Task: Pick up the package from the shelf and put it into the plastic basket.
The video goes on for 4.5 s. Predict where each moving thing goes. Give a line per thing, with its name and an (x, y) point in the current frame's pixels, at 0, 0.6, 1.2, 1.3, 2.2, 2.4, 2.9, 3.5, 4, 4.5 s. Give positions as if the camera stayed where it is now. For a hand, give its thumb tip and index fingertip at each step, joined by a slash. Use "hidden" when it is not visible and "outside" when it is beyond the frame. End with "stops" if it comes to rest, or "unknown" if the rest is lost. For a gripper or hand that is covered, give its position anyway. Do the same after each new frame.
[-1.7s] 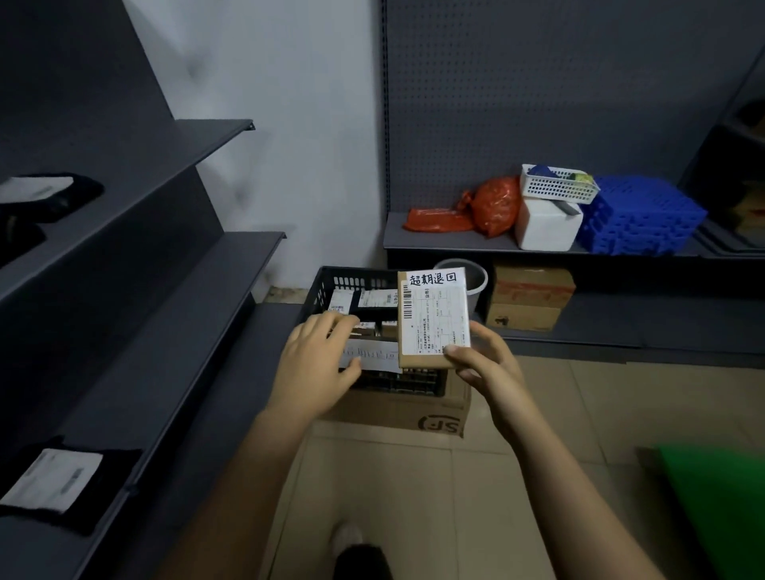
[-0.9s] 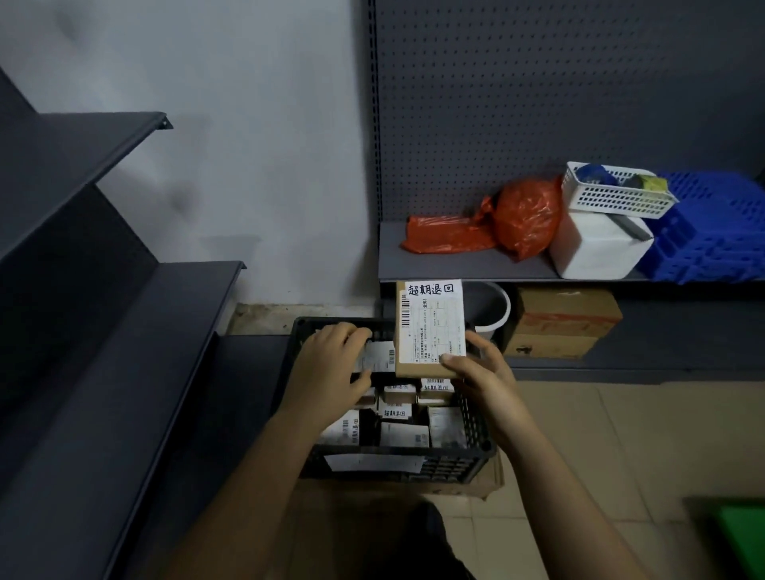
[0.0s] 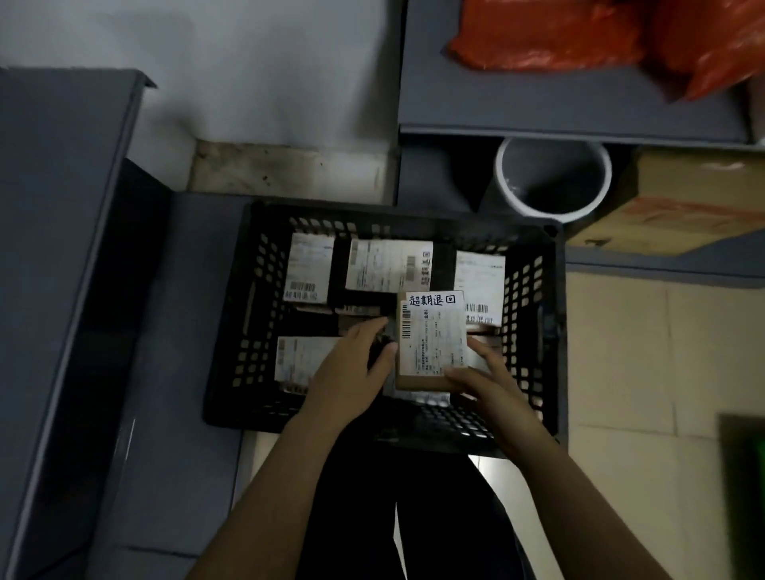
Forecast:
flat cardboard box with white label: (432, 340) (473, 366) (488, 366) (491, 365) hidden hidden hidden hidden hidden hidden
left hand: (395, 341)/(386, 314) (455, 389)/(457, 345) (466, 394)/(465, 351) (462, 386)/(457, 348) outside unknown
right hand: (447, 371)/(459, 338) (481, 383)/(487, 363) (495, 396)/(493, 369) (498, 392)/(493, 363) outside outside unknown

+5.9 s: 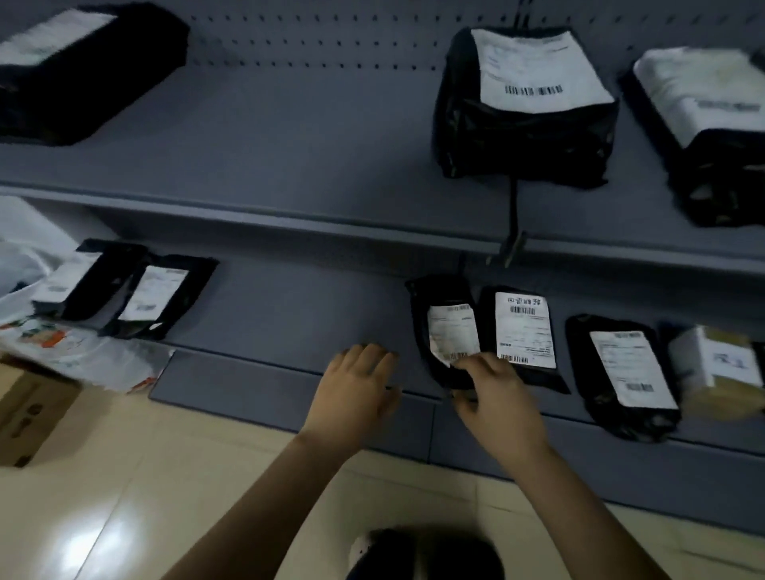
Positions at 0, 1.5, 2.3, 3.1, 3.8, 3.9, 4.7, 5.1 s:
narrow black mailer bag with crumpled label: (448, 331) (428, 311) (415, 335) stops
black package with handwriting on its label: (524, 335) (524, 335) (524, 335) (524, 335) (537, 332) (542, 334) (539, 375) (551, 430)
left hand: (394, 387)/(391, 363) (412, 349)/(396, 311) (403, 357)/(394, 325) (492, 351)/(488, 328) (526, 364)/(512, 334) (526, 367)/(519, 337) (537, 379)/(532, 346) (557, 441)/(580, 398)
right hand: (463, 397)/(456, 371) (441, 345)/(455, 304) (425, 356)/(431, 322) (542, 361)/(546, 339) (549, 371)/(560, 349) (552, 377)/(566, 354) (570, 389)/(585, 369) (577, 461)/(559, 361)

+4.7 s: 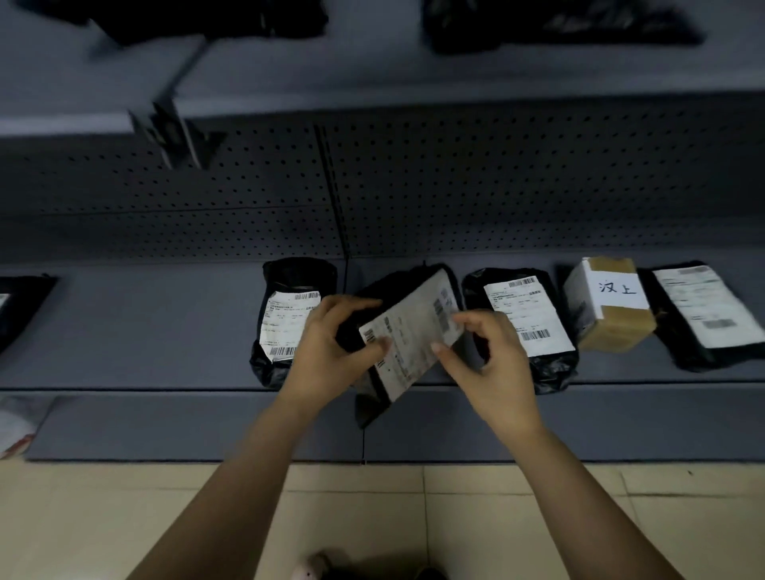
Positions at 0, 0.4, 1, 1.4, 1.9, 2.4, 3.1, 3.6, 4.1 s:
black package with handwriting on its label: (406, 337) (388, 404) (339, 503) hidden hidden hidden hidden hidden hidden
left hand: (391, 341)/(382, 303) (368, 413)/(396, 350) (135, 540)/(70, 304) unknown
right hand: (436, 347)/(450, 319) (406, 434)/(389, 310) (345, 554)/(401, 380) unknown

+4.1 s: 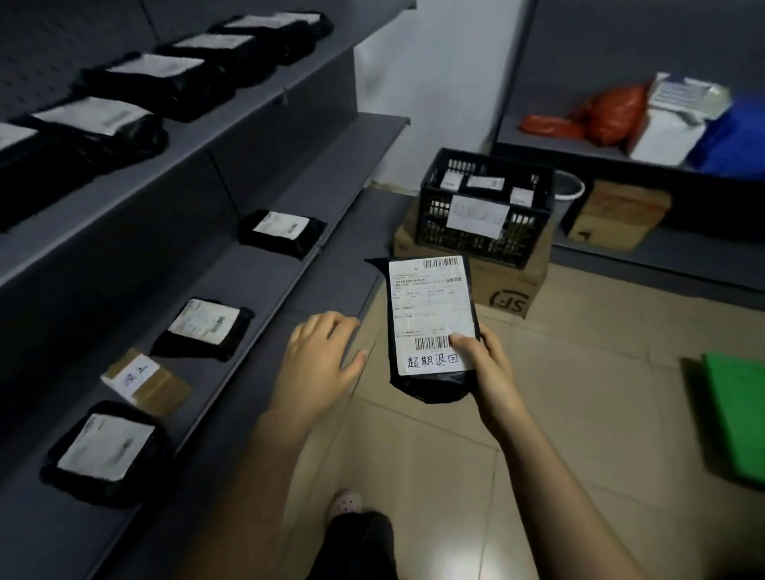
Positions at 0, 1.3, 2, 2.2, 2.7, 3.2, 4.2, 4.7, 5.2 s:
black package with handwriting on its label: (430, 323) (530, 187) (520, 159) (514, 168) (492, 203) (485, 229) (481, 236) stops
left hand: (362, 350)/(354, 331) (500, 159)/(498, 149) (492, 124)/(491, 120) (494, 133)/(492, 130) (492, 172)/(486, 169) (482, 206)/(478, 194) (480, 215)/(483, 208) (480, 178)/(483, 172) (435, 131)/(431, 126)
right hand: (452, 339)/(456, 322) (549, 162)/(554, 168) (529, 128)/(536, 138) (527, 139)/(531, 146) (503, 181)/(505, 186) (494, 205)/(499, 210) (494, 217)/(495, 211) (496, 176)/(497, 173) (453, 126)/(450, 121)

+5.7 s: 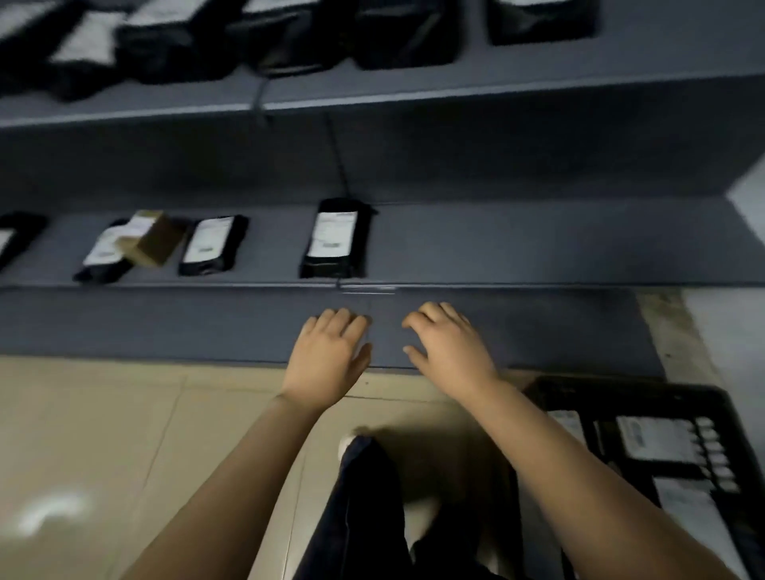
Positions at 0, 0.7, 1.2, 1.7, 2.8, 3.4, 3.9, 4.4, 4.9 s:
wide black mailer bag with white label: (108, 250) (108, 250) (108, 250) (108, 250) (108, 250) (92, 245) (54, 224) (64, 242) (69, 251)
left hand: (367, 345)/(363, 326) outside outside outside (53, 263)/(63, 250) (73, 260)/(66, 238) (31, 247)/(21, 225) (35, 252)/(34, 235) (45, 259)/(43, 244)
right hand: (404, 340)/(403, 319) outside outside outside (80, 262)/(96, 249) (91, 262)/(104, 239) (53, 248)/(55, 219) (55, 254)/(74, 233) (65, 259)/(82, 240)

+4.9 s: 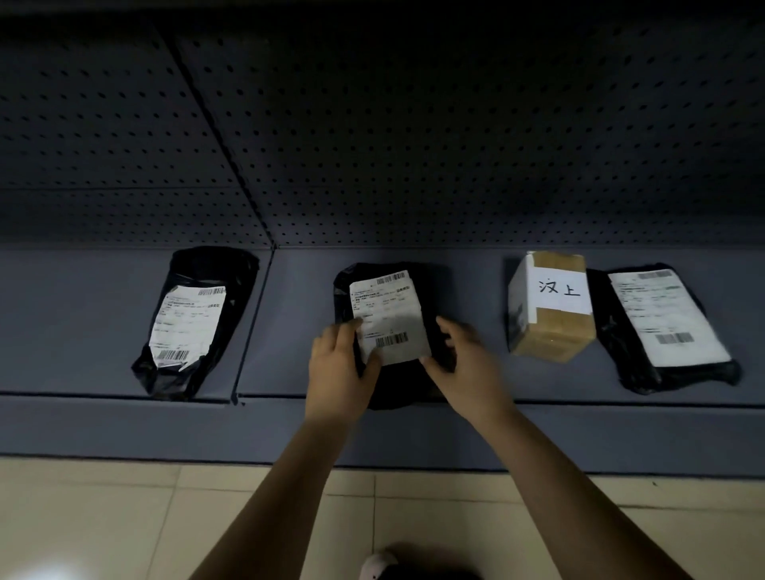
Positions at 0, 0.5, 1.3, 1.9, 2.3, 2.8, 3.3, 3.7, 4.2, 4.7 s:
small taped cardboard box with handwritten note: (551, 304) (551, 304) (571, 308) (527, 315) (506, 307) (512, 315) (504, 324) (528, 337) (751, 393) hidden
left hand: (376, 352)/(359, 319) (520, 345)/(507, 318) (572, 356)/(554, 307) (532, 356)/(513, 310) (526, 346)/(480, 321) (512, 344)/(492, 322) (491, 354)/(484, 340) (507, 376)/(517, 350) (685, 438)/(700, 404) unknown
right hand: (424, 354)/(439, 313) (579, 359)/(584, 321) (589, 354)/(602, 304) (546, 357)/(558, 312) (537, 356)/(537, 314) (543, 358)/(555, 315) (532, 361)/(540, 318) (564, 359)/(564, 342) outside unknown

